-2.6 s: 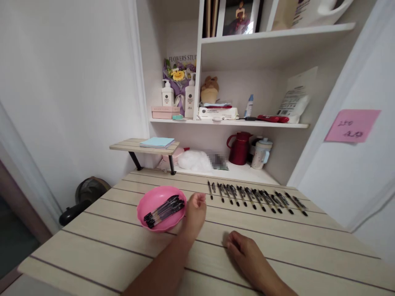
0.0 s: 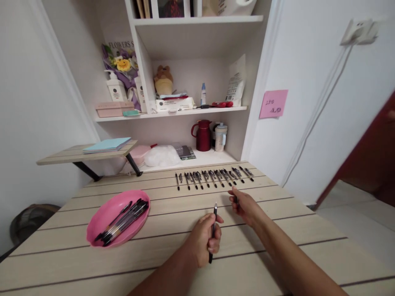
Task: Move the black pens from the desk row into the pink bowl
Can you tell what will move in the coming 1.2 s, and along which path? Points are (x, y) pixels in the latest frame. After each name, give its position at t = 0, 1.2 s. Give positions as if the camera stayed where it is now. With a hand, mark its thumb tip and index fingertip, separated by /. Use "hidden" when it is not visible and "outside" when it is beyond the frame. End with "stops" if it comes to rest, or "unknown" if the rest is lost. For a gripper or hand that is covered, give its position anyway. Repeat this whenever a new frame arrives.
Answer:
black pen: (213, 234) (223, 233)
black pen cap: (235, 198) (267, 186)
left hand: (216, 214)/(221, 221) (226, 216)/(231, 223)
right hand: (233, 188)/(232, 194) (260, 192)/(258, 200)

